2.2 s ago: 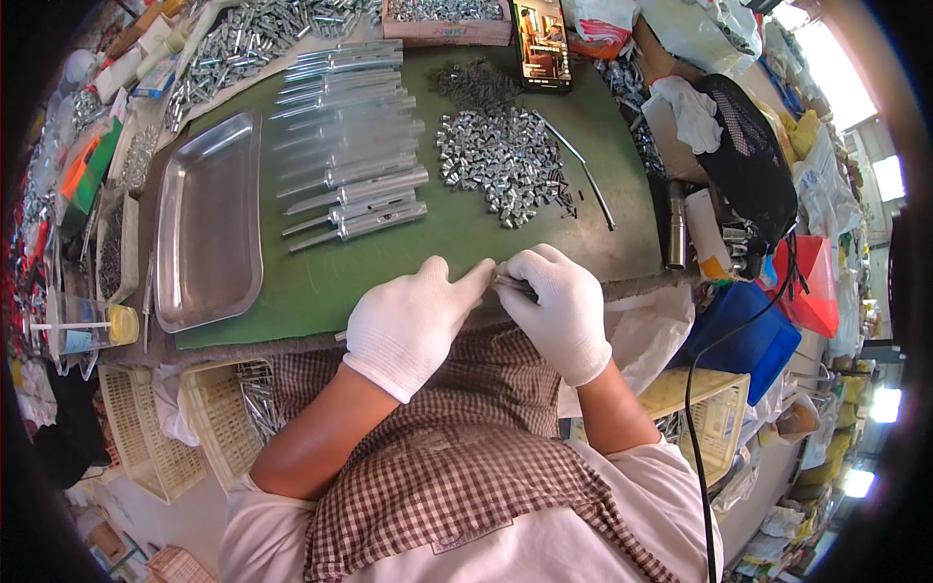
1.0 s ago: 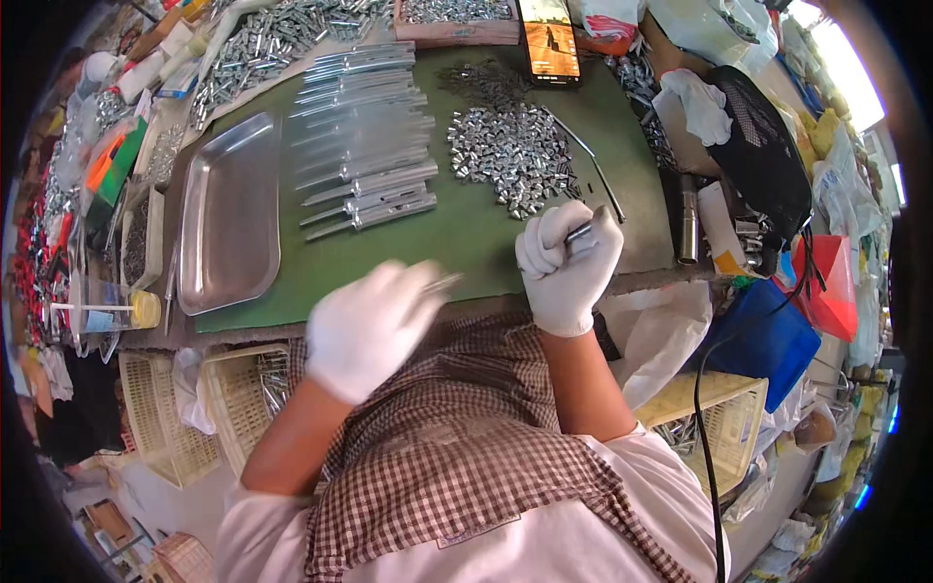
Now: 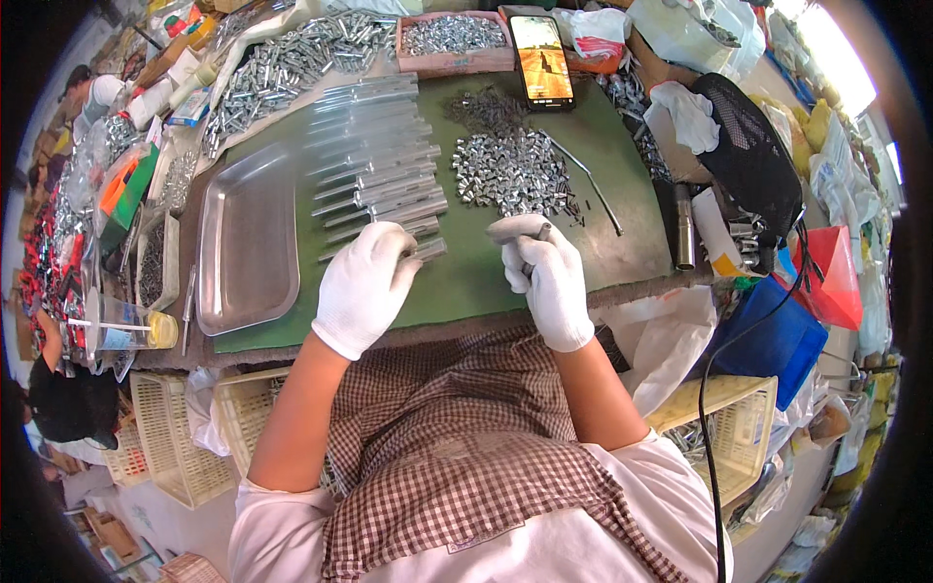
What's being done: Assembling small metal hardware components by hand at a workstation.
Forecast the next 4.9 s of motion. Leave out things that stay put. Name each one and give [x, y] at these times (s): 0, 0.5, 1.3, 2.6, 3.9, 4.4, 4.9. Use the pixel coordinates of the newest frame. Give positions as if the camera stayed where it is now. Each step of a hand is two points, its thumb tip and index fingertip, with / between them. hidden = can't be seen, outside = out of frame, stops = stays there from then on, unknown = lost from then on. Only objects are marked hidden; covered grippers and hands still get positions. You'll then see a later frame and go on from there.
small metal hand tool: [541, 236] [512, 257] [564, 181] [513, 293] [519, 292] [522, 272] [546, 236]
metal tube with thin rod: [391, 262] [421, 290] [430, 308] stops
left hand: [410, 265]/[405, 246] [450, 300]/[450, 263] [465, 305]/[474, 288] [468, 306]/[475, 284] stops
right hand: [521, 239]/[493, 226] [497, 264]/[489, 269] [550, 181]/[554, 176] [500, 289]/[506, 280] [502, 292]/[504, 282] [499, 277]/[504, 260] [560, 206]/[534, 260]

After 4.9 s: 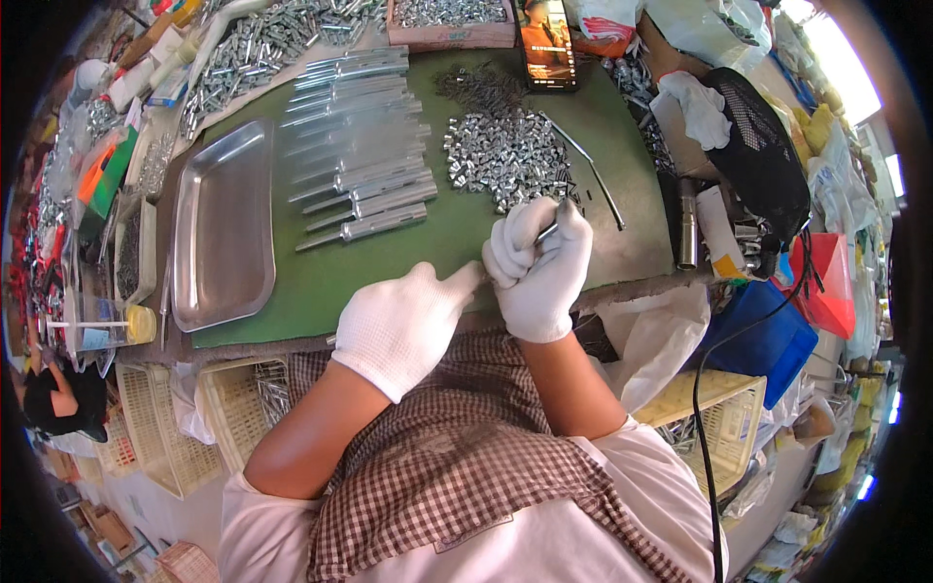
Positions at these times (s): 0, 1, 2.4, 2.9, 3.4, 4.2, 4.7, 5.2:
small metal hand tool: [548, 232] [536, 242] [513, 255] [525, 261] [562, 220] [515, 283] [510, 236] [540, 261]
metal tube with thin rod: [366, 227] [366, 227] [410, 289] [411, 289] [412, 299] [421, 304] stops
left hand: [460, 298]/[472, 274] [273, 389]/[262, 367] [435, 291]/[453, 256] [434, 288]/[456, 258] [442, 295]/[459, 277] [457, 297]/[470, 277] stops
right hand: [566, 200]/[533, 257] [551, 211]/[520, 254] [487, 266]/[487, 264] [492, 273]/[489, 256] [534, 226]/[537, 213] [500, 284]/[498, 267] [516, 239]/[516, 231] [518, 267]/[512, 251]

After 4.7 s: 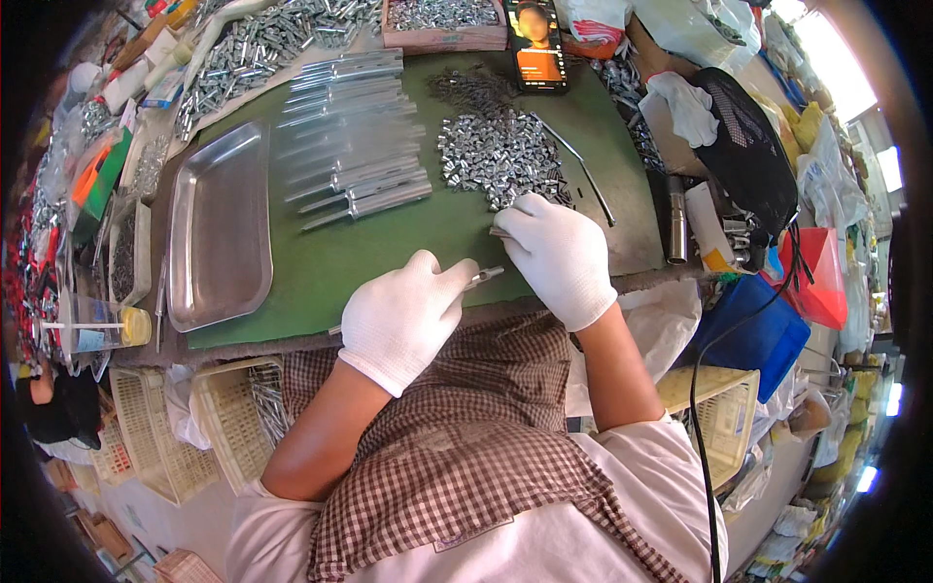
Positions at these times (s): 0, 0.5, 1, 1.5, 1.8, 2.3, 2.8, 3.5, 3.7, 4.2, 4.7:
small metal hand tool: [501, 233] [532, 256] [504, 279] [557, 222] [548, 230] [552, 244] [549, 227] [527, 215] [518, 228] [501, 245] [515, 251]
metal tube with thin rod: [370, 204] [370, 204] [370, 204] [370, 204] [370, 204] [370, 204] [370, 204] [376, 226] [366, 242] [394, 272] [406, 274]
left hand: [451, 293]/[463, 276] [455, 290]/[468, 272] [456, 296]/[468, 272] [458, 291]/[469, 269] [454, 295]/[467, 270] [474, 285]/[465, 278] [265, 414]/[251, 394] [403, 232]/[395, 212] [399, 249]/[388, 225] [436, 283]/[436, 249] [431, 276]/[448, 249]
right hand: [508, 236]/[508, 228] [511, 262]/[505, 247] [494, 282]/[487, 270] [558, 199]/[519, 226] [565, 206]/[528, 248] [567, 211]/[540, 262] [568, 202]/[537, 247] [501, 221]/[480, 206] [503, 225]/[478, 208] [482, 248]/[473, 255] [483, 264]/[482, 245]

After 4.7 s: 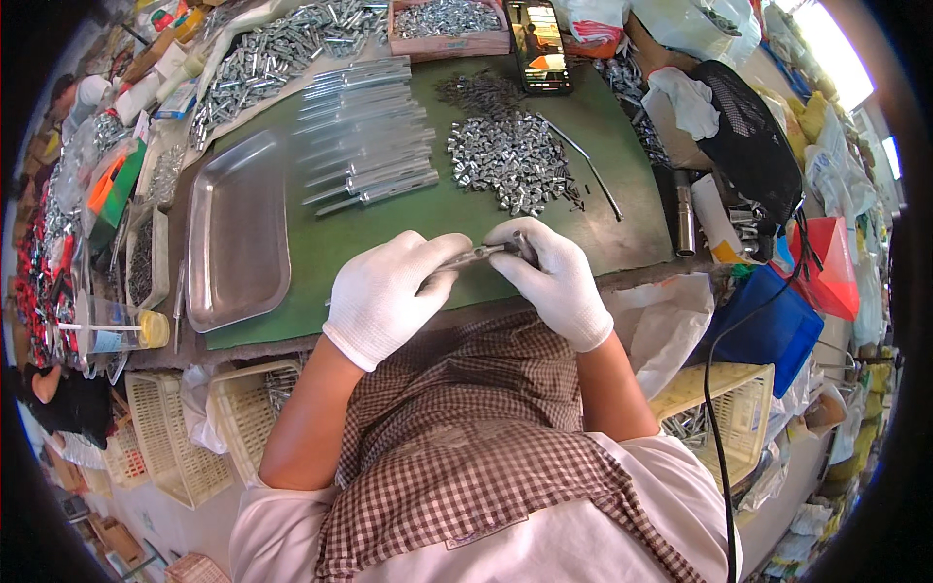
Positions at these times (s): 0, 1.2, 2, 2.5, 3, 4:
small metal hand tool: [525, 248] [540, 227] [556, 225] [542, 252] [504, 274] [523, 257]
metal tube with thin rod: [420, 273] [427, 296] [428, 298] [428, 298] [428, 302] [418, 301]
left hand: [444, 274]/[460, 248] [462, 288]/[470, 273] [463, 289]/[471, 274] [465, 290]/[472, 273] [462, 293]/[476, 269] [469, 290]/[468, 273]
right hand: [494, 262]/[493, 244] [513, 233]/[507, 215] [541, 224]/[540, 213] [526, 253]/[518, 240] [499, 277]/[493, 260] [543, 208]/[512, 270]

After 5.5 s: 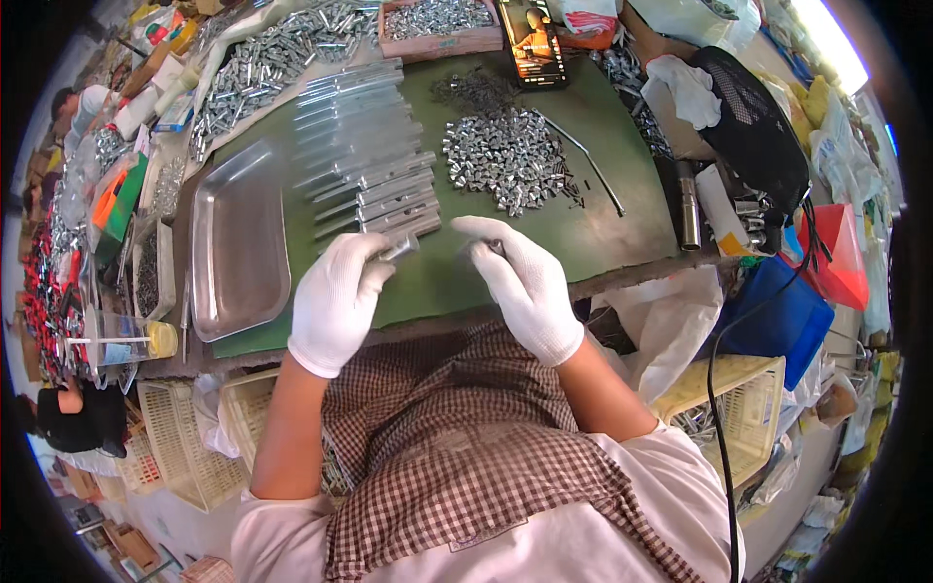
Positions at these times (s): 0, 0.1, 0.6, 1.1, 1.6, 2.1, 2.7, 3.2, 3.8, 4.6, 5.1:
small metal hand tool: [494, 248] [497, 241] [519, 249] [523, 251] [538, 192] [527, 185] [528, 257] [556, 203] [544, 244] [522, 260] [556, 211]
metal tube with thin rod: [364, 264] [383, 273] [415, 285] [423, 281] [431, 290] stops
left hand: [382, 267]/[382, 249] [419, 276]/[411, 251] [441, 287]/[457, 253] [440, 284]/[455, 254] [463, 281]/[474, 262] [465, 281]/[474, 265] [466, 279]/[476, 258] [464, 281]/[475, 265] [467, 280]/[477, 260] [471, 283]/[482, 254] [474, 283]/[485, 257]
right hand: [480, 248]/[461, 228] [483, 248]/[471, 229] [493, 257]/[496, 248] [500, 265]/[497, 245] [524, 196]/[533, 188] [514, 191]/[521, 182] [504, 260]/[505, 246] [543, 206]/[551, 197] [526, 243]/[525, 232] [503, 264]/[513, 253] [572, 179]/[545, 232]

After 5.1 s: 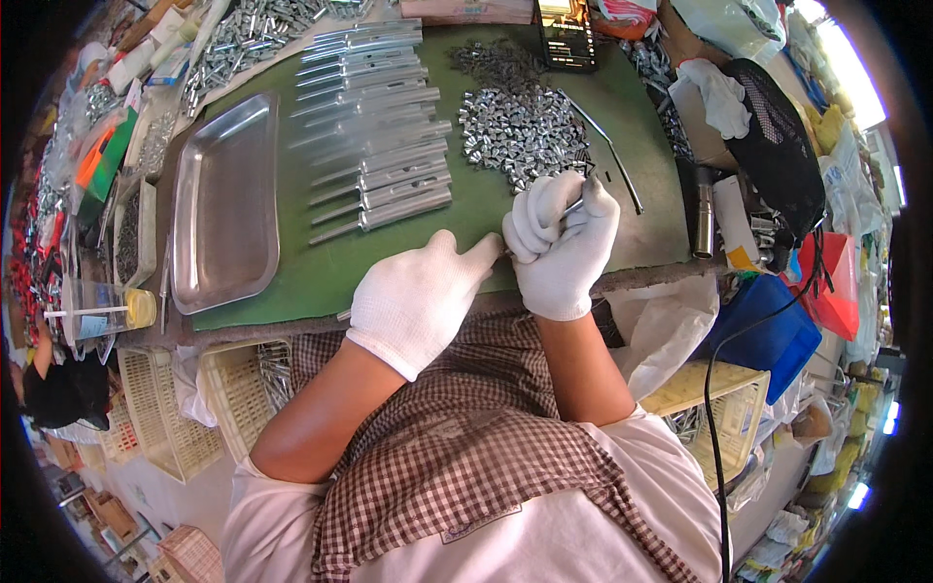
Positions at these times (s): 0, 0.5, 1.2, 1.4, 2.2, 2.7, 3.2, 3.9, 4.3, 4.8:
small metal hand tool: [574, 207] [570, 228] [549, 218] [546, 222] [537, 235] [547, 245] [549, 108] [530, 262] [514, 275] [576, 193]
metal tube with thin rod: [383, 216] [383, 216] [383, 216] [385, 217] [426, 265] [427, 275] [435, 286] stops
left hand: [476, 274]/[489, 247] [489, 263]/[483, 236] [349, 306]/[352, 264] [412, 237]/[414, 200] [453, 279]/[459, 233] [453, 273]/[476, 249] [474, 279]/[483, 261] stops
right hand: [595, 176]/[561, 229] [598, 195]/[557, 246] [556, 186]/[532, 221] [525, 197]/[501, 199] [516, 238]/[500, 237] [522, 241]/[523, 235] [548, 115]/[550, 111] [512, 263]/[514, 249] [517, 271]/[516, 255] [557, 198]/[566, 191]

